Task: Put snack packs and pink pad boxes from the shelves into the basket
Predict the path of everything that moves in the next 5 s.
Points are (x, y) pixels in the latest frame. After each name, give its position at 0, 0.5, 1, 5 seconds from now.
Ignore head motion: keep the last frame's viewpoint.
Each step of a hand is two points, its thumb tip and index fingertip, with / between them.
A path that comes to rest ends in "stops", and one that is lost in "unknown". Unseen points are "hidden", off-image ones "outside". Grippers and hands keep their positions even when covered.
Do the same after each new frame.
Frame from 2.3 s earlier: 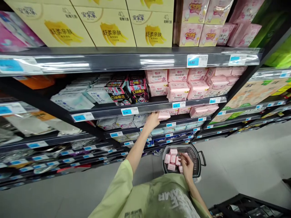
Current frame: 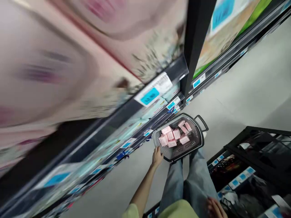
pink pad pack: (164, 140) (167, 138) (176, 137) outside
left hand: (162, 153)/(162, 146) (167, 135)/(165, 129) (174, 142)/(174, 136) outside

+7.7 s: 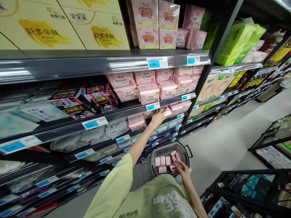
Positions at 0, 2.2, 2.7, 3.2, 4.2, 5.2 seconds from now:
pink pad pack: hidden (173, 164) (178, 154) (187, 133) (160, 142) (159, 123)
left hand: (167, 116)/(168, 106) (176, 163)/(169, 164) unknown

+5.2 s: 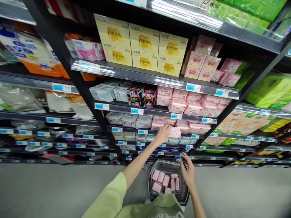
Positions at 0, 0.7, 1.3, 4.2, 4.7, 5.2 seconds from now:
pink pad pack: (174, 133) (171, 125) (172, 126) hidden hidden (170, 124)
pink pad pack: hidden hidden hidden (162, 182) (178, 185) (174, 177)
left hand: (169, 137)/(173, 128) (168, 130)/(173, 121) (170, 130)/(174, 119) (164, 186)/(158, 182) (178, 185)/(175, 184) (169, 173)/(168, 166)
right hand: (181, 161)/(181, 156) (181, 177)/(179, 176) (183, 183)/(180, 183) unknown

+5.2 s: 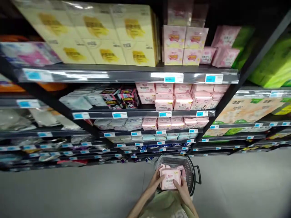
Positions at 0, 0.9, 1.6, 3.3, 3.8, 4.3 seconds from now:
pink pad pack: (170, 179) (146, 172) (147, 176) (144, 174) (147, 176) (154, 175)
left hand: (163, 176)/(164, 166) (135, 177)/(143, 170) (134, 175)/(146, 171) (142, 177)/(147, 171) (143, 173)/(147, 168) (149, 176)/(150, 166)
right hand: (174, 180)/(174, 176) (147, 181)/(153, 171) (149, 188)/(143, 186) (140, 192)/(133, 182) (146, 185)/(157, 166) (163, 174)/(163, 173)

